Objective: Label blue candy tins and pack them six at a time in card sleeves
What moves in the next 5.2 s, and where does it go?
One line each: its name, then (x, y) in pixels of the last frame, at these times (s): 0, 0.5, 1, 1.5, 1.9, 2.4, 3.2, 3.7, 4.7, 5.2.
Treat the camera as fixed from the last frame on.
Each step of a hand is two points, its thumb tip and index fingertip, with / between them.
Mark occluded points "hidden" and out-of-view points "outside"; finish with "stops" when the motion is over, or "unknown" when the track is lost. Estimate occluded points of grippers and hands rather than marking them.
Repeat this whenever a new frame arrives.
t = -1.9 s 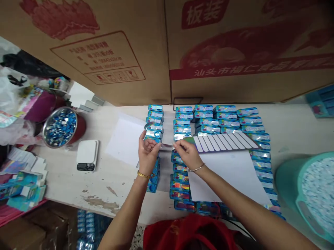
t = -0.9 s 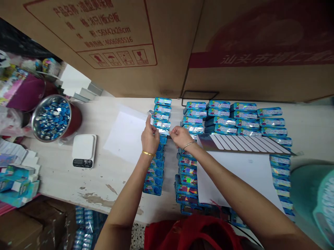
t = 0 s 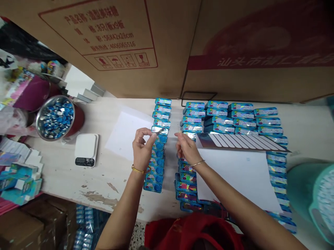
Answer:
white backing sheet with holographic labels: (235, 169) (235, 169) (235, 169) (235, 169) (229, 169) (238, 176) (241, 183) (238, 177) stops
holographic label strip: (159, 133) (162, 140) (160, 139) stops
holographic label strip: hidden hidden hidden hidden hidden hidden (208, 147) (179, 159) (157, 146) (156, 147)
holographic label strip: hidden hidden hidden hidden (210, 145) (207, 143) (199, 135) (159, 129) (141, 127) (141, 154)
left hand: (154, 133)/(152, 133) (155, 138)/(154, 140) (156, 139)/(145, 131) (200, 136)/(200, 128) (202, 137)/(202, 135) (210, 151)/(210, 146) (208, 152)/(213, 135) (174, 156)/(158, 136) (154, 145)/(138, 130) (149, 152)/(146, 152)
right hand: (176, 134)/(173, 139) (169, 140)/(170, 146) (167, 141)/(164, 143) (204, 141)/(204, 150) (210, 135)/(209, 140) (214, 133)/(212, 138) (215, 137)/(213, 142) (194, 159)/(189, 151) (166, 147)/(163, 148) (168, 152)/(165, 155)

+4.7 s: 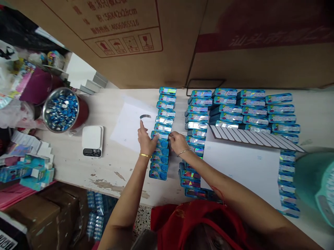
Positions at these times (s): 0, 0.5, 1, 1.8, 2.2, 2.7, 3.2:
holographic label strip: (145, 116) (146, 141) (163, 147) (165, 147) (168, 150) (163, 145) (163, 144)
left hand: (158, 135)/(142, 119) (154, 140)/(151, 140) (158, 145)/(155, 147) (159, 145)/(156, 148) (162, 149)/(160, 151) (157, 144)/(155, 146) (158, 143)/(156, 145)
right hand: (170, 136)/(167, 138) (173, 140)/(170, 144) (168, 145)/(171, 149) (166, 148)/(169, 146) (168, 154)/(169, 150) (168, 145)/(172, 152) (170, 144)/(168, 148)

